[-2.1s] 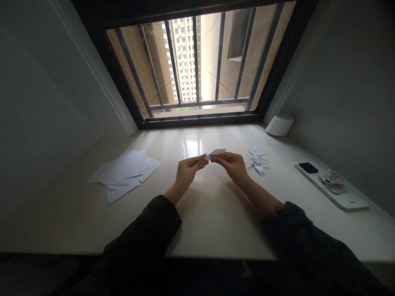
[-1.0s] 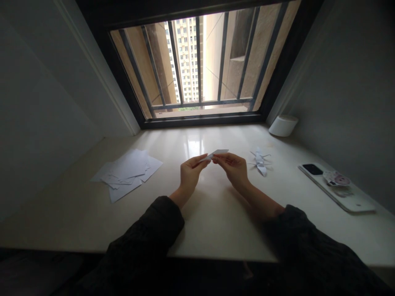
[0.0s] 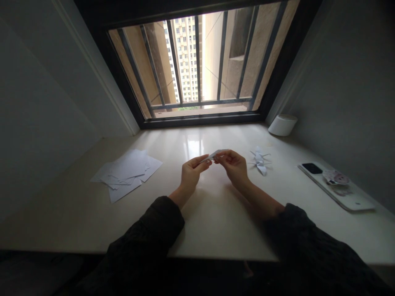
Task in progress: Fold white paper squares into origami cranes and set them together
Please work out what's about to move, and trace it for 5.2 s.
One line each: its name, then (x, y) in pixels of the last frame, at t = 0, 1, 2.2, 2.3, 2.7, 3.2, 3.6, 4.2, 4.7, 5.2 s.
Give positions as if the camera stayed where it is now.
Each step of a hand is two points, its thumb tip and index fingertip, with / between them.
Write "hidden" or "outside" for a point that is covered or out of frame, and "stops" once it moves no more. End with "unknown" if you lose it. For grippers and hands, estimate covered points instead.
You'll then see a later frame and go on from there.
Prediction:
partly folded white paper crane: (213, 155) (214, 156) (225, 150) (223, 151) (208, 165) (203, 160) (205, 160) (204, 157) stops
left hand: (210, 161)/(208, 155) (213, 165)/(213, 167) (220, 179)/(219, 174) (216, 176)/(216, 170) (209, 163)/(210, 165) (201, 156)/(202, 157) (203, 157)/(204, 156) (208, 162)/(207, 156) stops
right hand: (216, 157)/(217, 156) (214, 160)/(213, 160) (221, 149)/(219, 153) (220, 150)/(218, 153) (205, 169)/(206, 172) (206, 165)/(206, 169) (210, 161)/(209, 159) (211, 160)/(209, 157) (213, 161)/(210, 160) (212, 161)/(209, 161)

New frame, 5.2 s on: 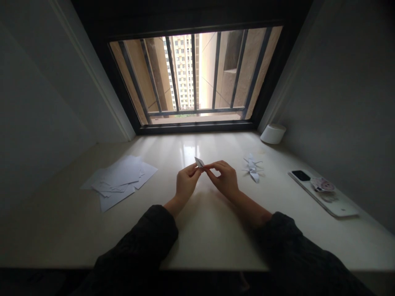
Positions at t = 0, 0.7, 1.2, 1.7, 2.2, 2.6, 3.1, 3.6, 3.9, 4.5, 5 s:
left hand: (203, 169)/(203, 162) (203, 169)/(207, 163) (202, 168)/(203, 163) (205, 170)/(202, 161) (208, 172)/(205, 169) (204, 169)/(203, 166) (202, 168)/(202, 163) (204, 170)/(204, 169) (203, 167)/(203, 171) stops
right hand: (207, 169)/(205, 169) (205, 170)/(204, 167) (205, 169)/(204, 167) (206, 169)/(206, 167) (206, 170)/(205, 167) (207, 167)/(204, 167) (206, 168)/(206, 167) (204, 170)/(205, 169) (204, 169)/(203, 168) (202, 174)/(201, 176) (201, 175)/(201, 177)

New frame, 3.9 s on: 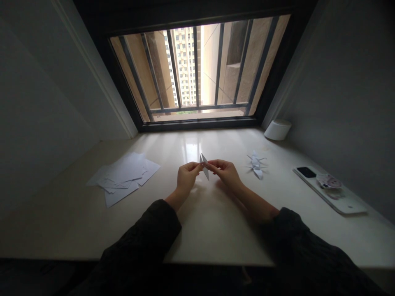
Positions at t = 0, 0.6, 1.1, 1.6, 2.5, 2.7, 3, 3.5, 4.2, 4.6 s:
left hand: (205, 163)/(205, 167) (205, 163)/(204, 167) (203, 162)/(203, 167) (200, 160)/(202, 162) (204, 163)/(205, 168) (203, 161)/(206, 168) (205, 164)/(206, 171) (208, 167)/(207, 175) (206, 164)/(208, 168) (204, 162)/(206, 164)
right hand: (207, 165)/(206, 165) (204, 170)/(203, 172) (204, 171)/(203, 173) (206, 171)/(201, 171) (202, 176)/(203, 171) (207, 171)/(204, 168) (208, 173)/(203, 170) (204, 178)/(204, 177) (205, 172)/(208, 173) (207, 168)/(206, 168)

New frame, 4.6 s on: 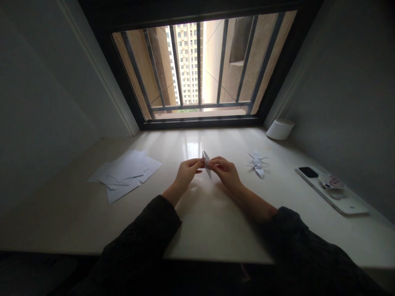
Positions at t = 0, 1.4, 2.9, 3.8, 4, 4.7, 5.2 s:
partly folded white paper crane: (207, 164) (205, 163) (202, 159) (206, 155) (201, 155) (205, 162) (205, 158)
left hand: (205, 160)/(206, 162) (205, 158)/(206, 161) (200, 153)/(201, 157) (207, 158)/(209, 159) (200, 154)/(205, 158) (202, 158)/(206, 163) (203, 158)/(208, 163)
right hand: (208, 166)/(206, 166) (206, 165)/(205, 168) (203, 165)/(203, 166) (210, 159)/(208, 155) (205, 163)/(203, 155) (206, 165)/(203, 162) (206, 165)/(204, 165)

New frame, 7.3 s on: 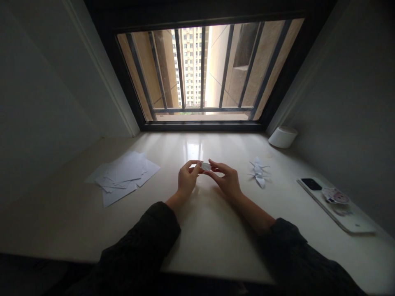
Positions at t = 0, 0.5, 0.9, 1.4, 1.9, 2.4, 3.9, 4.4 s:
left hand: (202, 163)/(202, 163) (202, 163)/(203, 165) (205, 164)/(206, 165) (207, 169)/(206, 161) (205, 169)/(207, 165) (208, 170)/(208, 166) (205, 167)/(205, 162) (206, 166)/(202, 158)
right hand: (207, 172)/(208, 161) (209, 170)/(208, 165) (213, 166)/(211, 168) stops

